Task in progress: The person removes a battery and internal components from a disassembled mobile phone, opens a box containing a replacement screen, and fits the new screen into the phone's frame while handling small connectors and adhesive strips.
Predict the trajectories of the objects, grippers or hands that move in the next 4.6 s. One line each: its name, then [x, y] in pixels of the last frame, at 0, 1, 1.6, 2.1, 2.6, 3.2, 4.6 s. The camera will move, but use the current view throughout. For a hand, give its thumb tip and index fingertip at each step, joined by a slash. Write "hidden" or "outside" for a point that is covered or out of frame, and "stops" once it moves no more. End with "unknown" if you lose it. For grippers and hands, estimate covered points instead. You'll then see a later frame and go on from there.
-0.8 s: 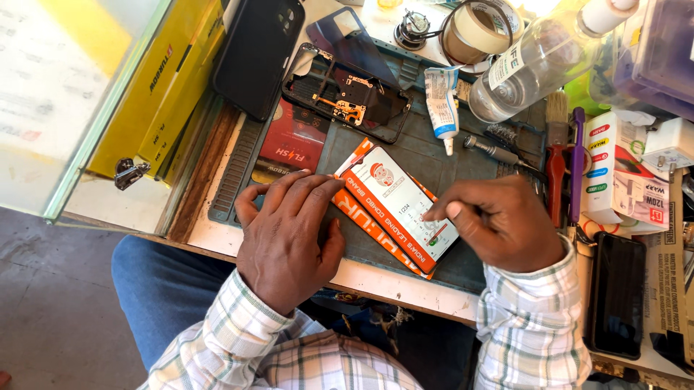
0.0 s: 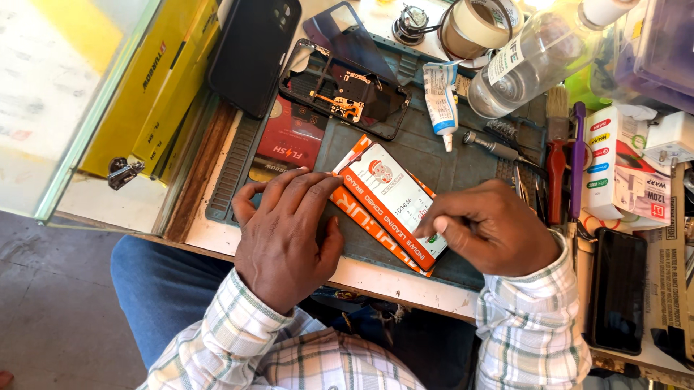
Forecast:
right hand: [438, 220]/[433, 231] [445, 217]/[440, 230] [459, 200]/[454, 217] [454, 203]/[455, 219] [444, 197]/[434, 193] [443, 197]/[433, 192] [450, 227]/[443, 231]

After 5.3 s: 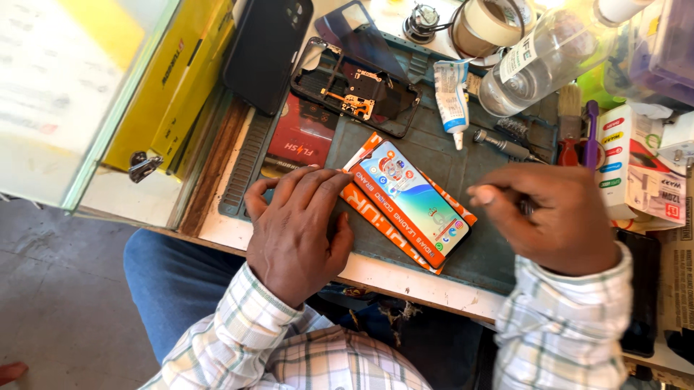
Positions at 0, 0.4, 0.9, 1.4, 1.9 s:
right hand: [478, 190]/[481, 190] [467, 196]/[463, 200] [473, 226]/[462, 228] [463, 236]/[450, 241] [459, 243]/[446, 246]

